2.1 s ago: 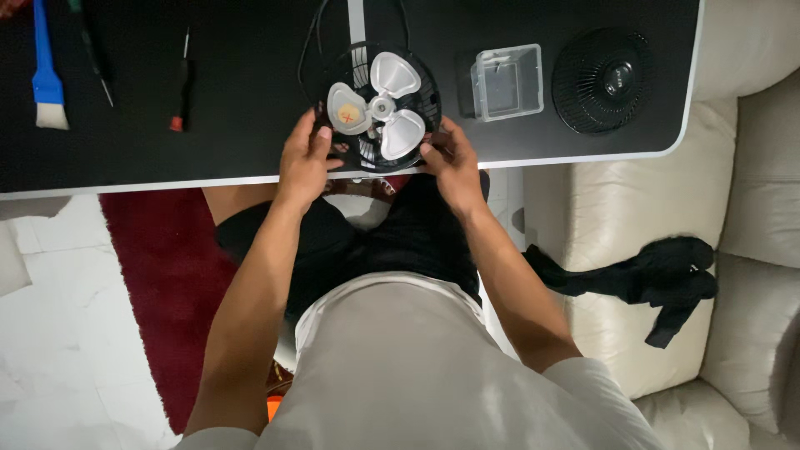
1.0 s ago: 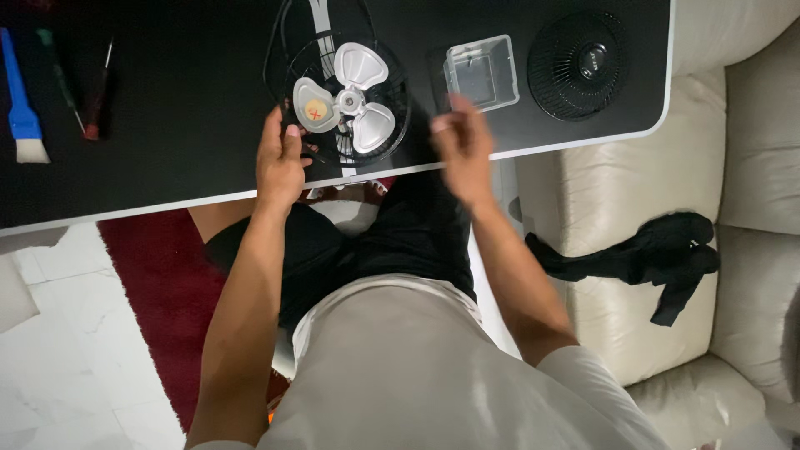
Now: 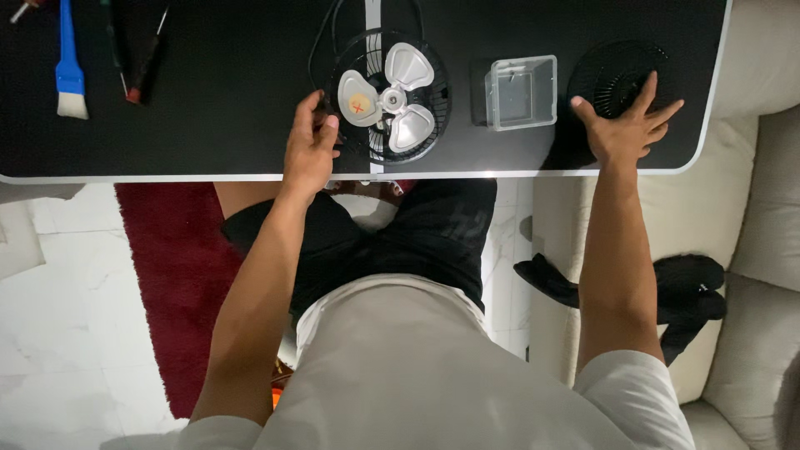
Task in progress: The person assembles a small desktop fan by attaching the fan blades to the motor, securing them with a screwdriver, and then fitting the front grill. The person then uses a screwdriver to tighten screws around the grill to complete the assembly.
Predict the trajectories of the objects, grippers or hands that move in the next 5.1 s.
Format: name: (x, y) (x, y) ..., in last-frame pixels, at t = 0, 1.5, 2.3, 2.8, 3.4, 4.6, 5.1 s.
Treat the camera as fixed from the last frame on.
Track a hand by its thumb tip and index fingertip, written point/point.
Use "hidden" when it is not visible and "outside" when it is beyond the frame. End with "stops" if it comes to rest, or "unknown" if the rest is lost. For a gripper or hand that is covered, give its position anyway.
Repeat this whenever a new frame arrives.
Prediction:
small desk fan body with white blades: (391, 98) (393, 95) (389, 95) (389, 95) (389, 95) (387, 105) (382, 119)
round black front grill: (620, 87) (617, 100) (449, 90) (397, 120) (392, 130) (388, 104) (383, 123)
left hand: (337, 118)/(320, 91) (340, 123)/(320, 89) (355, 124)/(351, 92) (319, 128)/(333, 105) (355, 158)/(331, 113) (354, 124)/(315, 84) (348, 151)/(319, 102)
right hand: (574, 110)/(655, 76) (574, 131)/(644, 95) (421, 165)/(499, 86) (427, 181)/(488, 108) (442, 171)/(452, 121) (435, 108)/(450, 78) (418, 153)/(444, 106)

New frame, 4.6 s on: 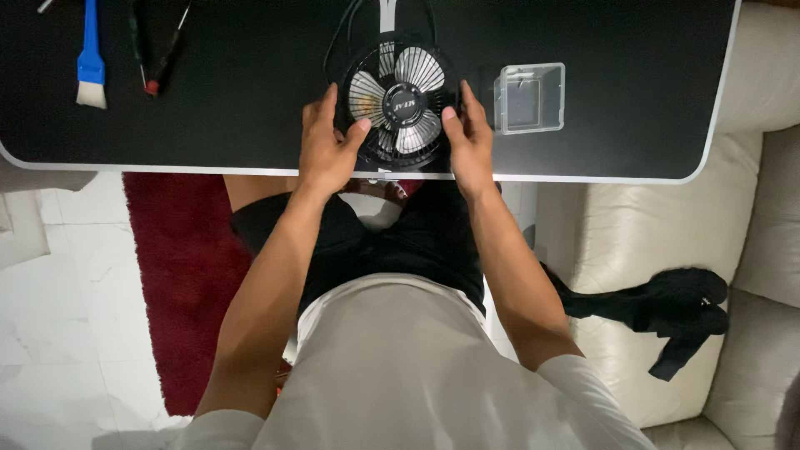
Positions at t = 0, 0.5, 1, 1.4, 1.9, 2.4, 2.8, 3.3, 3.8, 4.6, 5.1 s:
small desk fan body with white blades: (400, 104) (395, 117) (398, 122) (397, 122) (397, 108) stops
round black front grill: (401, 104) (395, 122) (399, 129) (398, 132) (398, 133) (401, 125) (403, 117) (443, 134) (400, 242) (401, 139) (403, 107)
left hand: (367, 121)/(331, 82) (360, 148)/(334, 99) (363, 159)/(331, 111) (362, 161)/(338, 114) (356, 156)/(335, 116) (357, 145)/(338, 110) (368, 148)/(333, 96) (363, 169)/(362, 125) (381, 226)/(396, 204) (364, 164)/(343, 113) (369, 117)/(333, 89)
right hand: (447, 108)/(462, 80) (429, 153)/(456, 107) (427, 166)/(459, 114) (427, 167)/(456, 115) (426, 163)/(459, 114) (436, 154)/(470, 99) (445, 140)/(468, 88) (486, 159)/(497, 76) (417, 258)/(393, 213) (447, 167)/(465, 126) (452, 108)/(463, 89)

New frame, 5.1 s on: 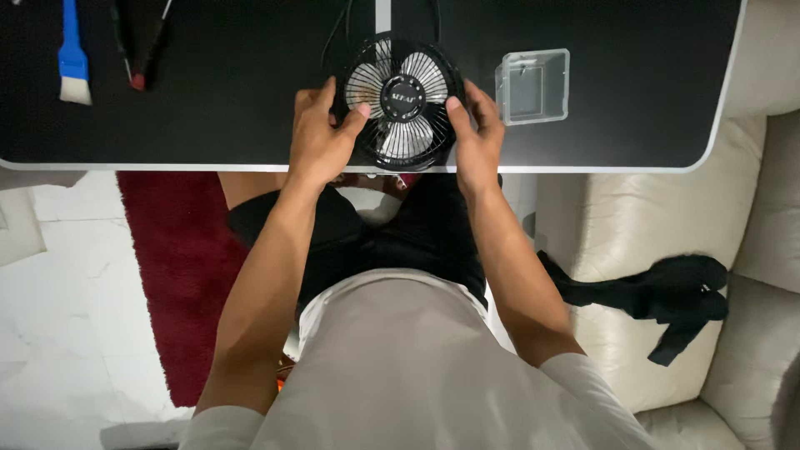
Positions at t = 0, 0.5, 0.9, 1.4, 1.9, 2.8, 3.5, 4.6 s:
small desk fan body with white blades: (400, 100) (403, 99) (397, 102) (395, 103) (399, 109) (405, 115) stops
round black front grill: (401, 100) (403, 99) (395, 102) (397, 112) (402, 121) (409, 125) stops
left hand: (366, 111)/(328, 81) (368, 106)/(330, 79) (357, 114)/(329, 79) (364, 134)/(330, 81) (370, 147)/(327, 86) (374, 150)/(338, 90) (379, 159)/(342, 96) (377, 156)/(340, 94)
right hand: (451, 100)/(463, 80) (455, 101)/(464, 83) (447, 106)/(451, 82) (427, 129)/(456, 73) (433, 134)/(462, 82) (441, 127)/(468, 89) (448, 121)/(465, 95) (447, 122)/(464, 94)

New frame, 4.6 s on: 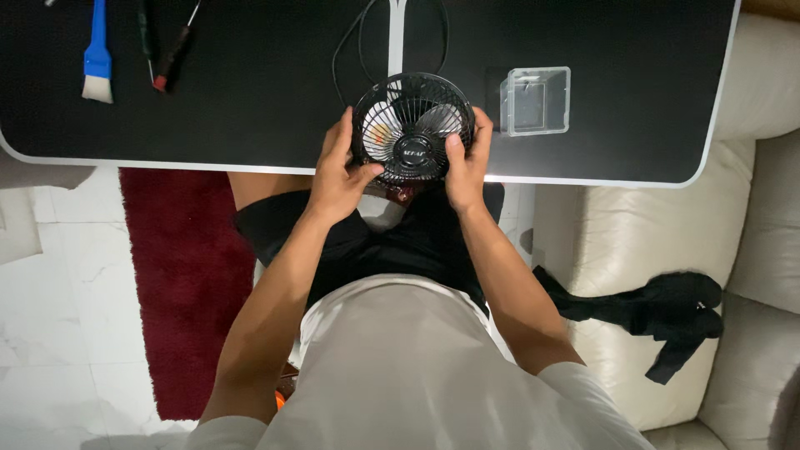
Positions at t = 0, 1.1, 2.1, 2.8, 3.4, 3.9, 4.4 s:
clear plastic container: (535, 101) (535, 101) (535, 101) (535, 101) (535, 101) (520, 106) (509, 107)
left hand: (383, 166)/(348, 105) (381, 170)/(344, 115) (379, 168)/(342, 120) (388, 147)/(355, 107) (391, 154)/(356, 109) stops
right hand: (451, 135)/(467, 109) (450, 127)/(461, 108) (422, 149)/(456, 100) (421, 138)/(449, 98) (536, 98)/(540, 90) (531, 108)/(547, 85) (511, 105)/(499, 94)

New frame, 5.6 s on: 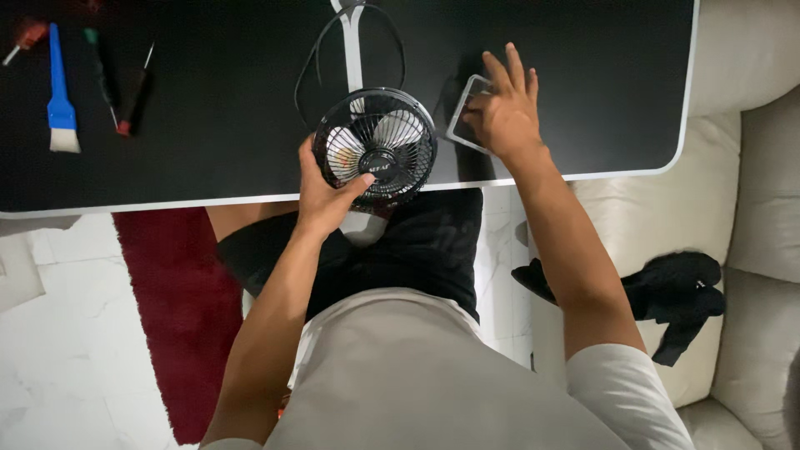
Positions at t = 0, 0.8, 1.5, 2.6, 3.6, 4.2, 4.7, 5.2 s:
right hand: (469, 121)/(469, 108) (481, 93)/(480, 95) (441, 98)/(438, 98) (438, 99)/(435, 101) (431, 106)/(431, 99) (428, 99)/(423, 72) (430, 96)/(419, 67) (433, 84)/(426, 72)

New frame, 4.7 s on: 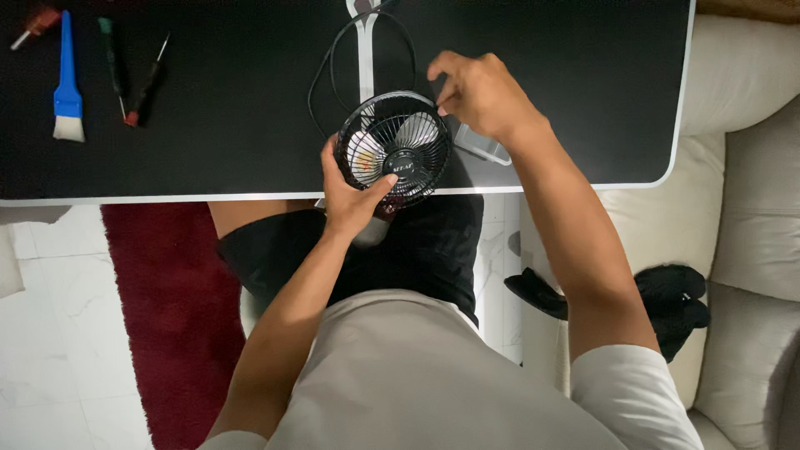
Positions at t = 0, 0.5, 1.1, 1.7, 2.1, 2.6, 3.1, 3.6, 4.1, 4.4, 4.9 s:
small desk fan body with white blades: (394, 148) (393, 144) (374, 123) (376, 123) (382, 134) stops
round black front grill: (399, 156) (398, 153) (375, 129) (377, 130) (382, 144) stops
left hand: (392, 176)/(343, 130) (393, 177)/(340, 133) (368, 151)/(324, 121) (369, 152)/(331, 118) (370, 163)/(335, 121) (373, 163)/(331, 125) stops
right hand: (444, 102)/(435, 74) (447, 91)/(442, 79) (486, 133)/(487, 126) (450, 165)/(453, 155) (459, 149)/(459, 146) (443, 83)/(440, 85) (441, 92)/(438, 93) stops

